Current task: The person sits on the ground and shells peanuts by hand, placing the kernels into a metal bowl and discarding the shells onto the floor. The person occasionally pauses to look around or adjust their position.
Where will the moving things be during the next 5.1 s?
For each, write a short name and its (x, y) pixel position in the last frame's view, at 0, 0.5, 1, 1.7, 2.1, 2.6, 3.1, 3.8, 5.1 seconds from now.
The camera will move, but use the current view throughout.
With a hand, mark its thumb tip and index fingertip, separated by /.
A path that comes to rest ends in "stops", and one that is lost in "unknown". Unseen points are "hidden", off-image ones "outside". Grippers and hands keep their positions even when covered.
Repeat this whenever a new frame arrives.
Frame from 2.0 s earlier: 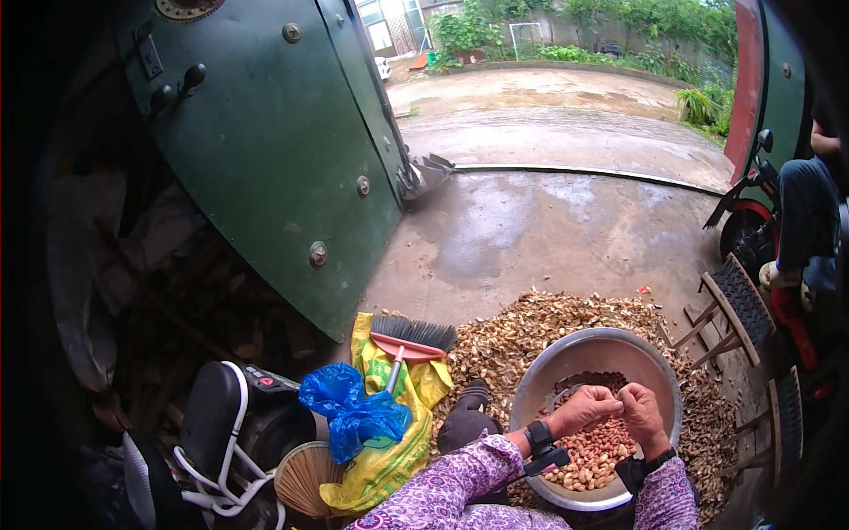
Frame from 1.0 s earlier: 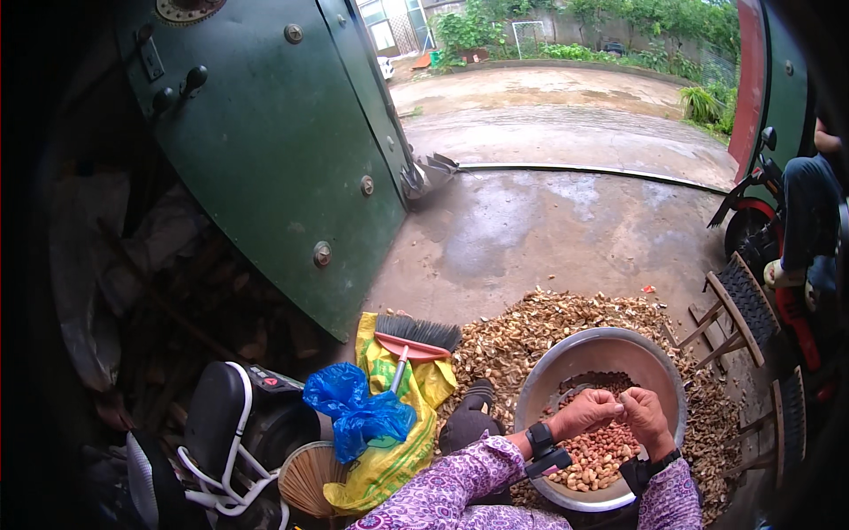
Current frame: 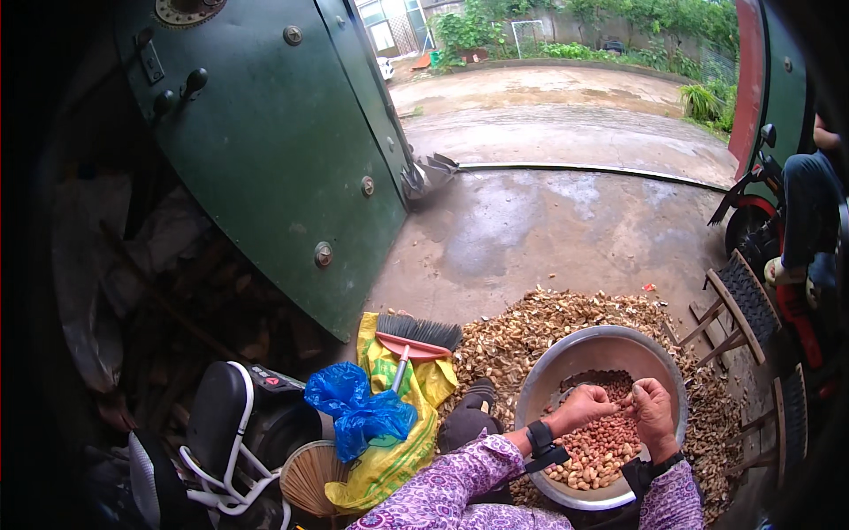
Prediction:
peanut pod: hidden hidden hidden hidden hidden (611, 406) (615, 405) hidden (599, 387)
left hand: (615, 406)/(604, 412) (612, 399)/(608, 408) (616, 390)/(612, 406) (618, 397)/(626, 411) (613, 398)/(622, 410) (611, 405)/(611, 412) (612, 401)/(612, 406) (603, 402)/(605, 406) (594, 387)/(595, 394)
right hand: (638, 386)/(636, 387) (618, 403)/(614, 394) (655, 382)/(656, 384) (604, 431)/(613, 420) (604, 424)/(605, 418) (616, 412)/(618, 408) (620, 406)/(617, 405) (611, 401)/(608, 397) (601, 384)/(592, 393)

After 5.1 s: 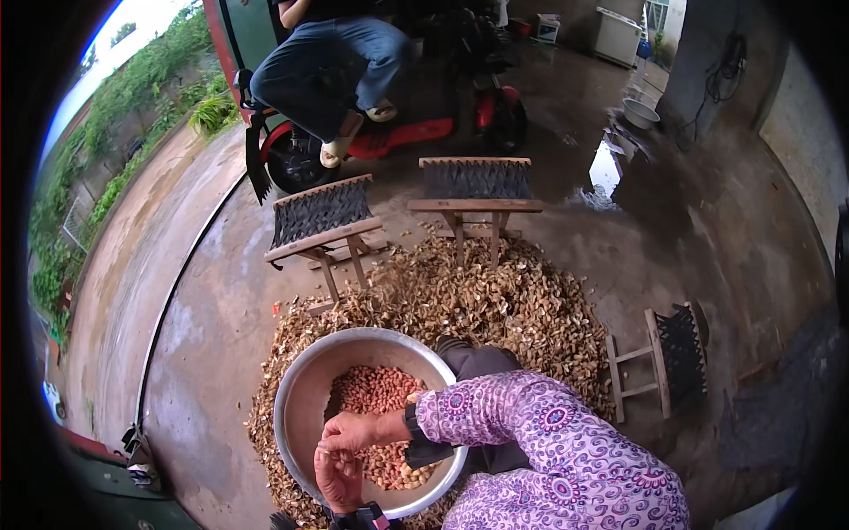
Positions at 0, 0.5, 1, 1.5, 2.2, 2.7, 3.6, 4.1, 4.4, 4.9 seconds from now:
left hand: (321, 453)/(329, 451) (331, 449)/(332, 444) (336, 453)/(334, 449) (337, 454)/(335, 453) (336, 453)/(334, 451) (336, 450)/(335, 453) (340, 460)/(345, 460) (331, 458)/(327, 453) (333, 455)/(332, 453) (338, 451)/(333, 450)
right hand: (318, 445)/(328, 452) (325, 445)/(331, 445) (329, 446)/(333, 445) (328, 447)/(335, 449) (332, 448)/(339, 449) (331, 442)/(341, 443) (329, 478)/(327, 462) (322, 444)/(338, 449) (324, 445)/(336, 446) (332, 442)/(344, 444)

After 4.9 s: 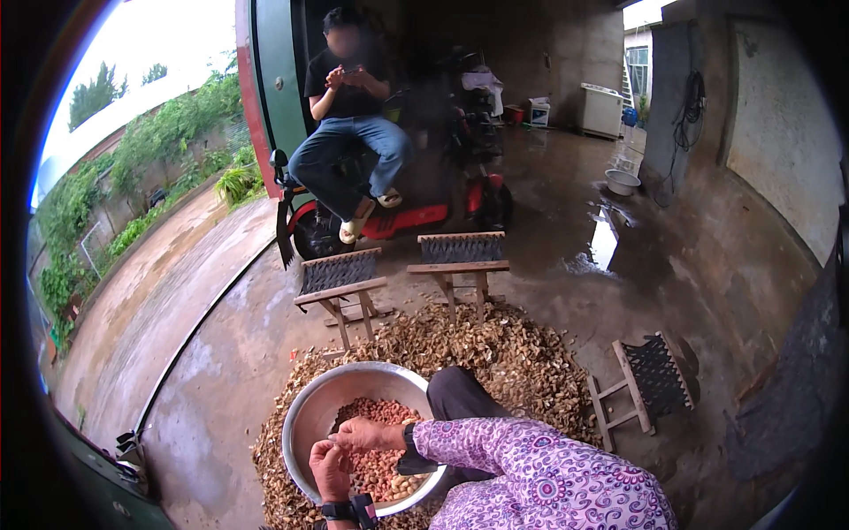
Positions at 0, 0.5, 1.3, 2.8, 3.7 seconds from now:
peanut pod: (333, 437) (335, 435) (339, 431) (344, 437) (336, 419)
left hand: (335, 447)/(331, 446) (345, 437)/(345, 431) (346, 435)/(344, 432) (345, 440)/(343, 441) (342, 442)/(338, 439)
right hand: (331, 439)/(341, 445) (344, 428)/(350, 434) (339, 432)/(352, 431) (341, 432)/(354, 431) (332, 416)/(341, 423)

